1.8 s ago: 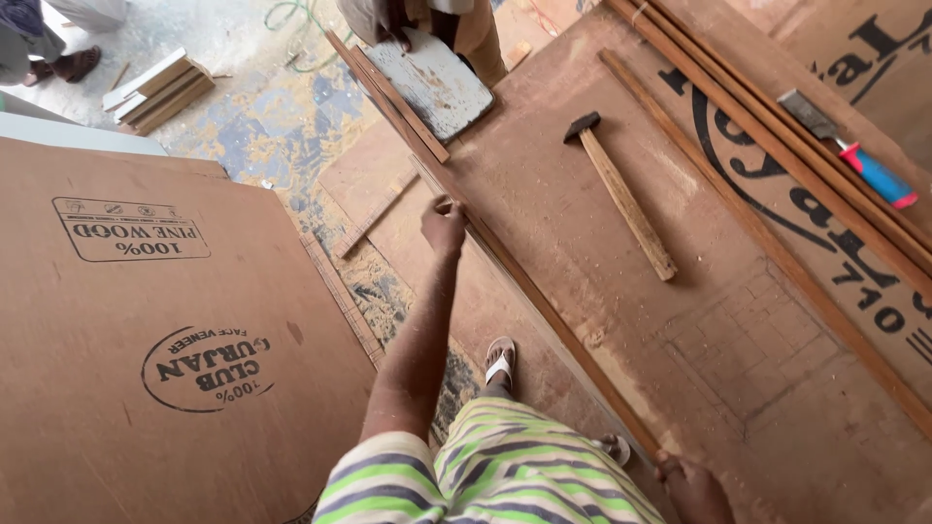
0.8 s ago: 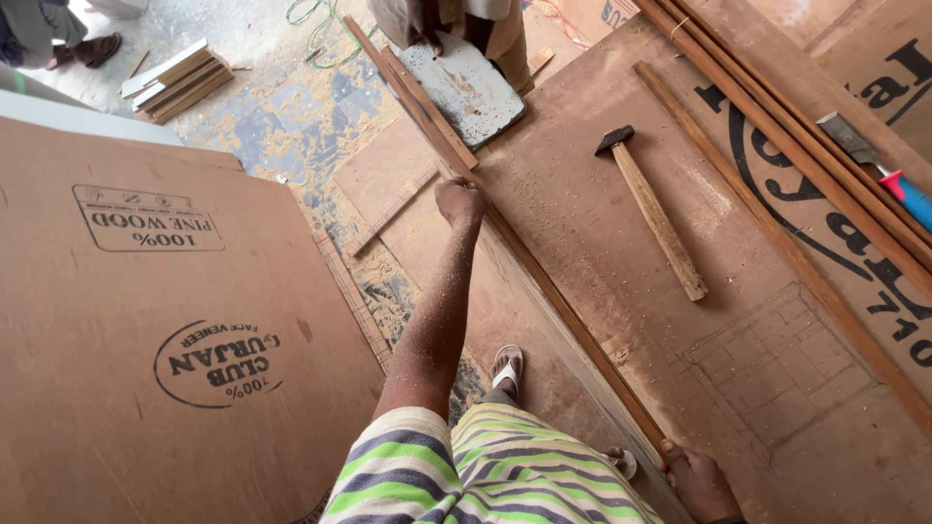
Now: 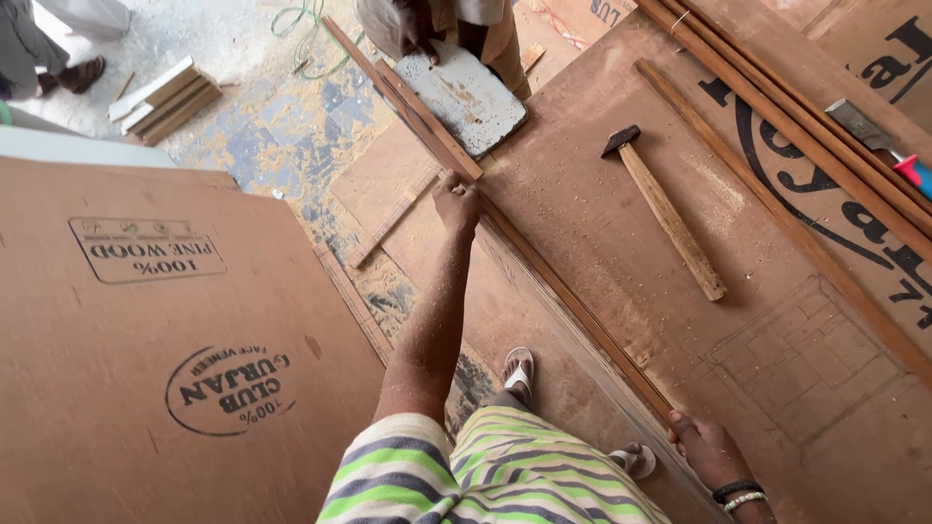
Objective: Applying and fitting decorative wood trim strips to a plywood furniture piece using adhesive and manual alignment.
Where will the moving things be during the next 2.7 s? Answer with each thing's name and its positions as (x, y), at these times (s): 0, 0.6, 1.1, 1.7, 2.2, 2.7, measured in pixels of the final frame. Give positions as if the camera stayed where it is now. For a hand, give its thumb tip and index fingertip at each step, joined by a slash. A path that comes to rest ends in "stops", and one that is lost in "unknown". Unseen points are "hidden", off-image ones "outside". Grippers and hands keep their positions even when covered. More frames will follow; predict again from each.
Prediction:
long reddish-brown wood trim strip: (532, 262) (523, 247) (516, 237) (517, 227) (649, 273) (751, 314)
thin light wood strip: (526, 265) (517, 250) (510, 240) (507, 228) (487, 311) (574, 485)
left hand: (471, 187)/(455, 168) (472, 187)/(465, 181) (485, 197)/(482, 195) (498, 204)/(492, 203) (501, 309)/(497, 308) outside
right hand: (675, 409)/(678, 443) (658, 381)/(661, 417) (634, 348)/(636, 381) (607, 310)/(608, 330) (778, 451)/(779, 456) outside

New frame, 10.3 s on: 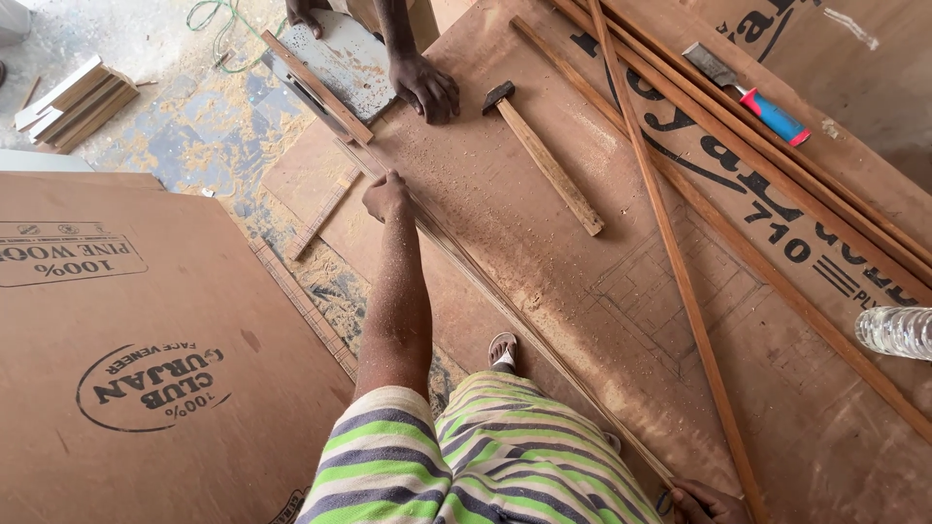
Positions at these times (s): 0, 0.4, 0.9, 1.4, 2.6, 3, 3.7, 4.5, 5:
thin light wood strip: (492, 295) (491, 291) (496, 284) (504, 285) (511, 271) (500, 258) (484, 237) (461, 218) (443, 202)
left hand: (392, 171)/(394, 176) (389, 166)/(387, 169) (400, 176)/(396, 176) (409, 184)/(403, 184) (428, 183)/(435, 187) (412, 167)/(416, 173) (399, 148)/(401, 157) (406, 156)/(406, 163) (403, 153)/(407, 163)
right hand: (673, 488)/(672, 483) (668, 469)/(660, 470) (653, 446)/(646, 442) (651, 434)/(644, 430) (681, 448)/(684, 429) (640, 400)/(643, 378) (612, 365)/(617, 349) (582, 332)/(586, 317) (557, 310)/(558, 294)

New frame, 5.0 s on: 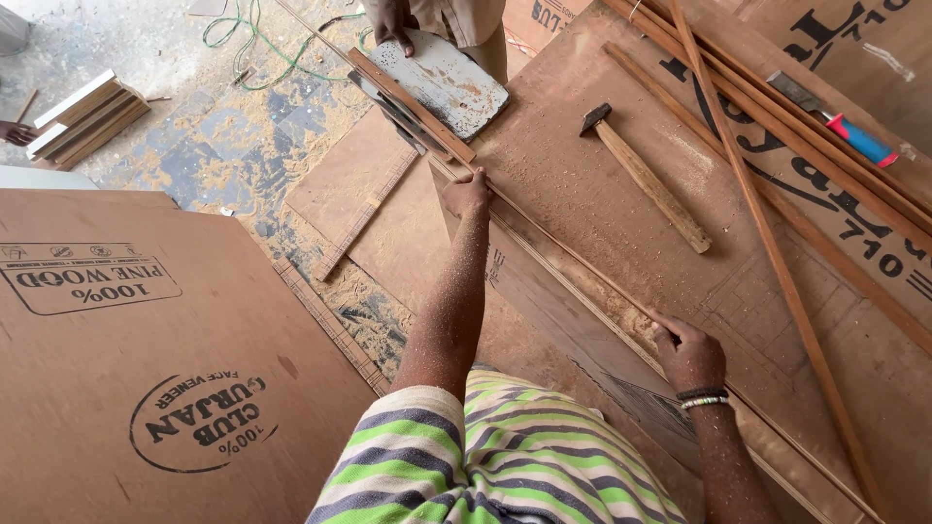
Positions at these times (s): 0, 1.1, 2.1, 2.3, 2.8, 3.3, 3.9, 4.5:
thin light wood strip: (527, 218) (492, 194) (471, 167) (471, 163) (451, 144) (421, 129) (414, 121) (380, 79)
left hand: (480, 169)/(482, 178) (478, 167)/(477, 175) (486, 168)/(486, 178) (485, 164)/(488, 174) (494, 172)/(494, 180) (486, 175)/(482, 188) (488, 168)/(483, 188) (483, 221)/(478, 232)
right hand: (656, 327)/(653, 312) (587, 277)/(589, 268) (658, 327)/(660, 310) (682, 358)/(688, 347) (616, 301)/(620, 297) (582, 271)/(589, 270) (580, 255)/(585, 255) (531, 209)/(536, 208)

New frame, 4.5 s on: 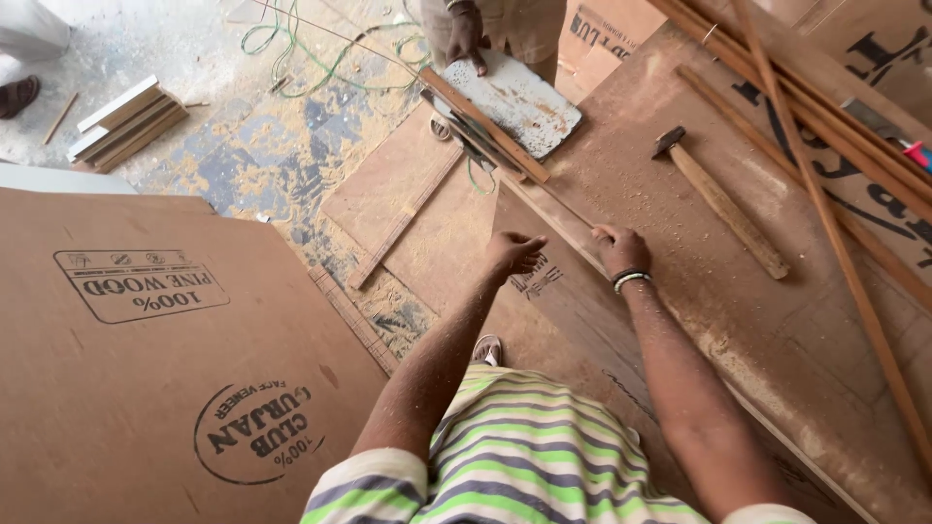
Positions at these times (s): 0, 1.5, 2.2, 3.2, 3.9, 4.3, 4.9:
thin light wood strip: (444, 99) outside outside outside outside outside outside
left hand: (545, 240)/(537, 250) outside outside outside (767, 509)/(755, 508) outside (667, 401)/(664, 389)
right hand: (594, 229)/(597, 227) outside outside outside outside outside outside

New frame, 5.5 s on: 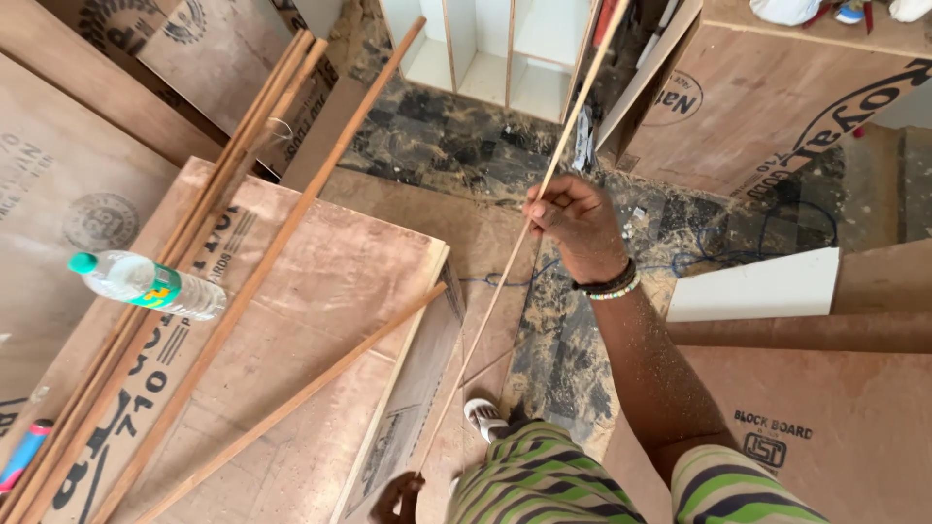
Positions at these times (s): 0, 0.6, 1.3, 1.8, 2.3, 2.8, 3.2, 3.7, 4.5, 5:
long reddish-brown wood trim strip: (240, 441) (240, 441) (242, 466) (314, 446) (362, 454) outside outside outside outside outside
thin light wood strip: (524, 233) (511, 224) (312, 395) (292, 367) stops
left hand: (414, 479)/(413, 476) (412, 496)/(413, 496) (292, 420)/(280, 416) (253, 516)/(263, 514) outside outside outside outside outside outside
right hand: (541, 206)/(536, 194) (512, 196)/(513, 192) (444, 350)/(434, 338) unknown

